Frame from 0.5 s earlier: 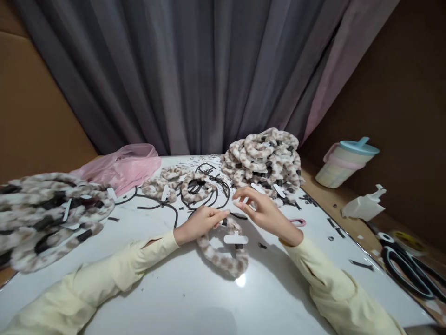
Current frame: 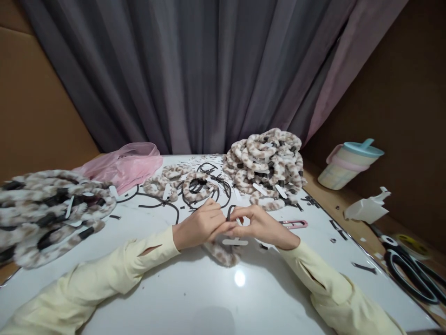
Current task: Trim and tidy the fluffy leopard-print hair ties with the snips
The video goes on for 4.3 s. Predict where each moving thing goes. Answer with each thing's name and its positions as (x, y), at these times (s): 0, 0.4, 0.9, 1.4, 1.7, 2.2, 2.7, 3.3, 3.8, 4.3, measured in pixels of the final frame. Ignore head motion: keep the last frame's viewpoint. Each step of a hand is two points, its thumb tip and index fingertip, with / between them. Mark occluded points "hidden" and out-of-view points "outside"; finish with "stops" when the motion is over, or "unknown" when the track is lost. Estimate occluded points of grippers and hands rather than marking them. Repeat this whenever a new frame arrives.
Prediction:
fluffy leopard-print hair tie with black cord: (224, 245) (225, 240) (227, 230) (234, 240) (237, 243) (238, 240) (233, 244) (218, 225) (220, 224) (220, 221)
left hand: (232, 223)/(220, 232) (231, 237)/(213, 235) (229, 230)/(218, 225) (234, 248)/(217, 238) (237, 251)/(220, 242) (237, 250)/(231, 243) (232, 249)/(223, 243) (223, 228)/(219, 219) (216, 217)/(218, 222) (219, 212)/(218, 215)
right hand: (226, 233)/(229, 233) (224, 238)/(234, 239) (229, 231)/(234, 234) (224, 217)/(231, 228) (219, 224)/(231, 228) (225, 228)/(230, 229) (228, 237)/(235, 250) (223, 225)/(227, 236) (225, 222)/(220, 229) (228, 219)/(222, 223)

